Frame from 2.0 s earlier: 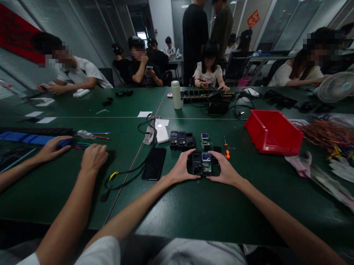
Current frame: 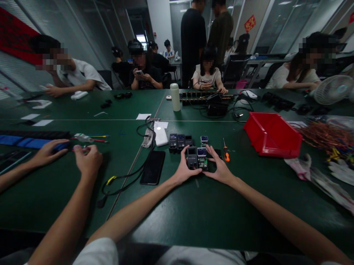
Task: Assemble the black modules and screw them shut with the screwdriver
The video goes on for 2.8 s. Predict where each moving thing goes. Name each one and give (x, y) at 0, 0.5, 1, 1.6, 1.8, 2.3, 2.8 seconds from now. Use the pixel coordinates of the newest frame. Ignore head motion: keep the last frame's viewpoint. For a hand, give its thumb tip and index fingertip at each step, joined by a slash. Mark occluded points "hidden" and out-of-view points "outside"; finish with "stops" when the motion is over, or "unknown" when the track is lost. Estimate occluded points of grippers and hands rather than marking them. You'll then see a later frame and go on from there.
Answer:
orange-handled screwdriver: (227, 154) (227, 154) (230, 156) (251, 152) (251, 152) (241, 152) (233, 152)
stack of flat black cover plates: (218, 154) (220, 157) (219, 157) (225, 156) stops
right hand: (205, 172)/(212, 147) (204, 170)/(213, 148) (218, 155)/(220, 147) (208, 158)/(209, 145) (207, 154)/(205, 144) (239, 144)/(239, 137) (231, 143)/(230, 140)

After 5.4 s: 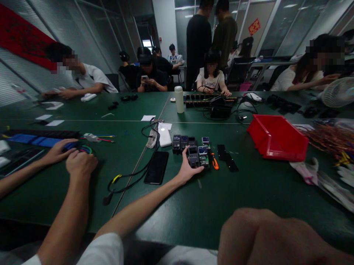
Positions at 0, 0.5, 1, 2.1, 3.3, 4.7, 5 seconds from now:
left hand: (205, 168)/(189, 146) (204, 168)/(189, 146) (204, 167)/(188, 146) (204, 165)/(189, 145) (203, 164)/(190, 145) (201, 162)/(191, 147) (200, 162)/(191, 148)

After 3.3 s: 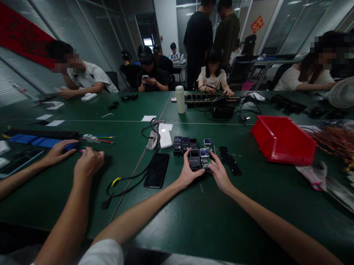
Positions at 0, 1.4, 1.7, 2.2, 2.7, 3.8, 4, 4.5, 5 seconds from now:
left hand: (206, 170)/(191, 149) (203, 167)/(193, 151) (203, 167)/(193, 151) (199, 165)/(195, 158) (193, 157)/(197, 154) (189, 154)/(199, 154) stops

